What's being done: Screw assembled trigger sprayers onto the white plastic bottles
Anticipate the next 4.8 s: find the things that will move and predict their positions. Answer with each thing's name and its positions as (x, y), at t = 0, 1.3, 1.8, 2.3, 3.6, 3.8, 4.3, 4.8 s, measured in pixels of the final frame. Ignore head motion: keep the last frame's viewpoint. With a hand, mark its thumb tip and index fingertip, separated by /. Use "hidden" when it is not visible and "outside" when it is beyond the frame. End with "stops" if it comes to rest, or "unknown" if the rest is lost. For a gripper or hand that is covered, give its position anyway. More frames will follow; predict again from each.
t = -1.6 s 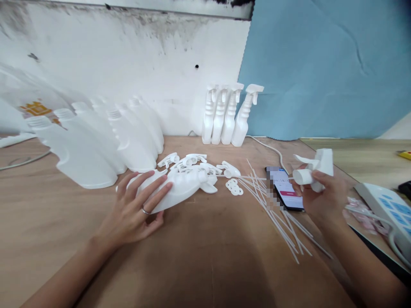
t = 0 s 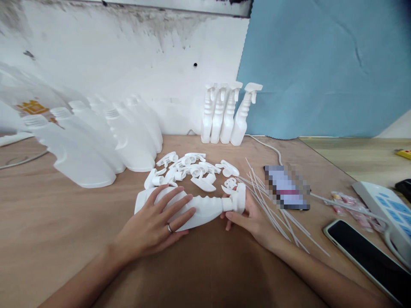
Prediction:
white trigger sprayer: (236, 199) (234, 203) (234, 203) (245, 194) (200, 90) stops
white trigger sprayer: (204, 182) (204, 182) (204, 182) (204, 182) (204, 182) (204, 182) (204, 182) (209, 199)
white plastic bottle: (180, 210) (170, 214) (168, 215) (189, 216) (199, 121) stops
left hand: (185, 228)/(196, 211) (209, 228)/(219, 189) (213, 218)/(218, 192) (212, 234)/(222, 183) (203, 129)/(195, 120) (204, 127)/(197, 120) (206, 140)/(205, 134) (207, 205)/(210, 197)
right hand: (226, 207)/(230, 194) (221, 212)/(223, 207) (221, 211)/(224, 206) (234, 204)/(231, 200) (233, 202)/(226, 188) (232, 202)/(226, 189) (233, 201)/(230, 178) (235, 199)/(234, 176)

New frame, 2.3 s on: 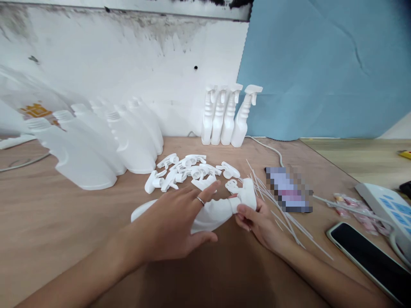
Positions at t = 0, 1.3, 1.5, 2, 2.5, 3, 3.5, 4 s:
white trigger sprayer: (246, 196) (201, 91) stops
white trigger sprayer: (204, 182) (204, 182) (204, 182) (204, 182) (210, 200) (207, 210) (217, 215) (217, 214)
white plastic bottle: (189, 218) (200, 122) stops
small white ring gasket: hidden hidden hidden hidden hidden (231, 198) (232, 201) (219, 209)
left hand: (213, 236)/(223, 185) (204, 130)/(195, 121) (205, 128)/(197, 122) (206, 141)/(205, 135) (208, 207)/(210, 199) (212, 220)/(209, 200) (215, 222)/(223, 202) (215, 221)/(219, 208)
right hand: (235, 205)/(232, 201) (234, 204)/(227, 190) (233, 203)/(227, 191) (233, 202)/(231, 180) (236, 201)/(234, 178) (237, 203)/(230, 196) (242, 207)/(230, 198) (224, 223)/(217, 210)

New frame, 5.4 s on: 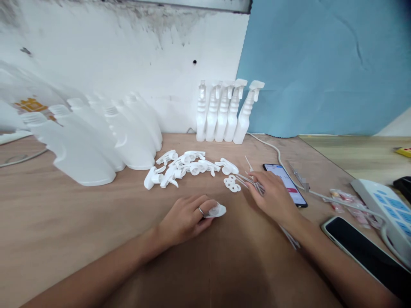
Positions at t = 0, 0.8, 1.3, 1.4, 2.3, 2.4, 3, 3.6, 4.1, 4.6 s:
white trigger sprayer: (216, 210) (214, 210) (215, 209) (215, 210) (213, 210) (213, 210) (209, 203) (278, 175) (273, 174) (293, 171)
white plastic bottle: (75, 152) (75, 152) (75, 152) (75, 152) (75, 152) (75, 152) (75, 152) (75, 152) (92, 153) (156, 178)
thin white dip tube: hidden (274, 183) (272, 183) (267, 169) (199, 161) (204, 161) (182, 161) (220, 167) (222, 180) (241, 177)
left hand: (210, 214)/(215, 207) (216, 217)/(218, 205) (217, 218)/(219, 207) (217, 218)/(219, 207) (217, 218)/(220, 207) (217, 218)/(220, 206) (215, 211)/(215, 201) unknown
right hand: (247, 185)/(245, 177) (271, 169)/(268, 161) (235, 197)/(230, 202) (233, 198)/(230, 202) (218, 202)/(222, 210) (218, 202)/(223, 210) (225, 214)/(208, 204) (274, 180)/(260, 174) (279, 173)/(264, 176) (299, 170)/(284, 171)

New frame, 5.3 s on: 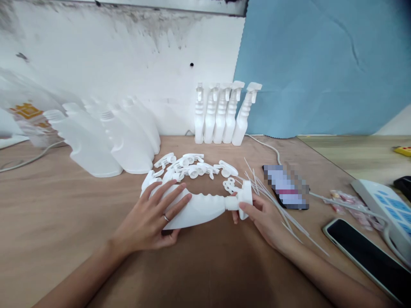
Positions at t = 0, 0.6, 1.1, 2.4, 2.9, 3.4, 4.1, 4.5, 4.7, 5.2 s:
white trigger sprayer: (242, 199) (240, 198) (240, 198) (241, 200) (243, 205) (240, 202) (237, 207) (237, 214) (239, 219) (238, 222)
white plastic bottle: (186, 210) (186, 211) (187, 212) (188, 214) (188, 216) (186, 216) (170, 219) (169, 219) stops
left hand: (177, 222)/(192, 196) (177, 223)/(193, 197) (178, 224)/(193, 198) (178, 226)/(194, 200) (176, 228)/(194, 202) (186, 231)/(193, 201) (217, 225)/(219, 204) (221, 227)/(224, 205) (221, 232)/(226, 204) (219, 234)/(224, 207)
right hand: (239, 202)/(233, 198) (232, 204)/(233, 194) (232, 203)/(234, 195) (228, 208)/(228, 195) (226, 215)/(232, 207) (225, 210)/(230, 205) (221, 217)/(226, 210) (240, 203)/(225, 208) (238, 205)/(226, 216) (236, 206)/(225, 218)

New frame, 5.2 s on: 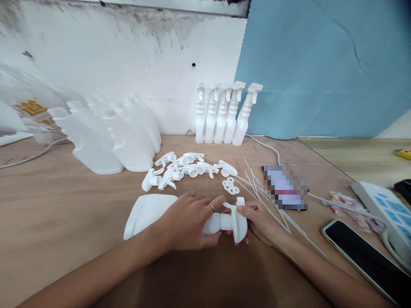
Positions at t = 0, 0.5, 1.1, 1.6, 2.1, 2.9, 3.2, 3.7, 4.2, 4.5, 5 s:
white trigger sprayer: (201, 90) (201, 90) (201, 90) (201, 90) (201, 90) (201, 90) (201, 90) (201, 90) (204, 90) (206, 90) (211, 91)
white trigger sprayer: (236, 221) (237, 221) (238, 223) (239, 225) (238, 222) (241, 166) (162, 43) (186, 90) (193, 91) (194, 91) (197, 91)
white plastic bottle: (200, 121) (200, 121) (200, 121) (200, 121) (200, 121) (200, 121) (200, 121) (200, 121) (202, 122) (204, 121) (208, 122)
white plastic bottle: (167, 218) (168, 218) (168, 218) (169, 217) (170, 217) (178, 212) (178, 112) (189, 123) (192, 124) (194, 123) (198, 123)
assembled white spray bottle: (211, 115) (211, 115) (211, 115) (211, 115) (211, 115) (211, 115) (211, 115) (211, 115) (213, 116) (215, 115) (219, 116)
assembled white spray bottle: (221, 115) (221, 115) (221, 115) (221, 115) (221, 115) (221, 115) (221, 115) (221, 115) (223, 116) (226, 115) (229, 116)
assembled white spray bottle: (231, 115) (231, 115) (231, 115) (231, 115) (231, 115) (231, 115) (231, 115) (231, 115) (233, 116) (235, 115) (240, 116)
assembled white spray bottle: (243, 116) (243, 116) (243, 116) (243, 116) (243, 116) (243, 116) (243, 116) (243, 116) (245, 116) (247, 117) (251, 117)
left hand: (218, 232)/(223, 206) (218, 230)/(224, 204) (218, 233)/(226, 204) (220, 235)/(228, 204) (219, 233)/(225, 204) (206, 191)/(199, 179) (181, 113)/(175, 101) (194, 120)/(186, 112) (197, 120)/(190, 113) (198, 119)/(191, 114) (202, 119)/(195, 114)
right hand: (235, 206)/(223, 217) (236, 208)/(222, 215) (235, 208)/(224, 218) (236, 211)/(225, 217) (238, 210)/(228, 217) (253, 191)/(237, 194) (242, 196)/(239, 201) (230, 204)/(225, 189) stops

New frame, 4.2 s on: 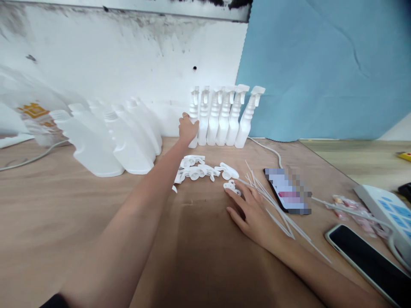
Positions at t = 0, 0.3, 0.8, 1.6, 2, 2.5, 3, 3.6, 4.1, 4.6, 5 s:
white trigger sprayer: hidden hidden hidden (171, 180) (173, 187) (213, 214) (211, 223) (212, 227) (212, 228) (215, 225) (214, 224)
small white ring gasket: hidden hidden hidden hidden hidden (236, 197) (217, 222) hidden hidden hidden hidden
left hand: (198, 122)/(191, 116) (199, 121)/(192, 116) (203, 121)/(196, 117) (183, 188)/(182, 177) (177, 191)/(181, 182) (212, 221)/(213, 204) (212, 231)/(215, 217) (213, 236)/(222, 222) (211, 236)/(222, 229) (208, 231)/(217, 221) (208, 230)/(218, 212)
right hand: (231, 207)/(226, 191) (231, 208)/(226, 191) (231, 208)/(226, 190) (230, 207)/(227, 191) (231, 207)/(229, 192) (240, 201)/(233, 187) (224, 235)/(214, 224) (221, 233)/(216, 226) (221, 234)/(216, 229) (254, 193)/(249, 186) (261, 188)/(253, 179)

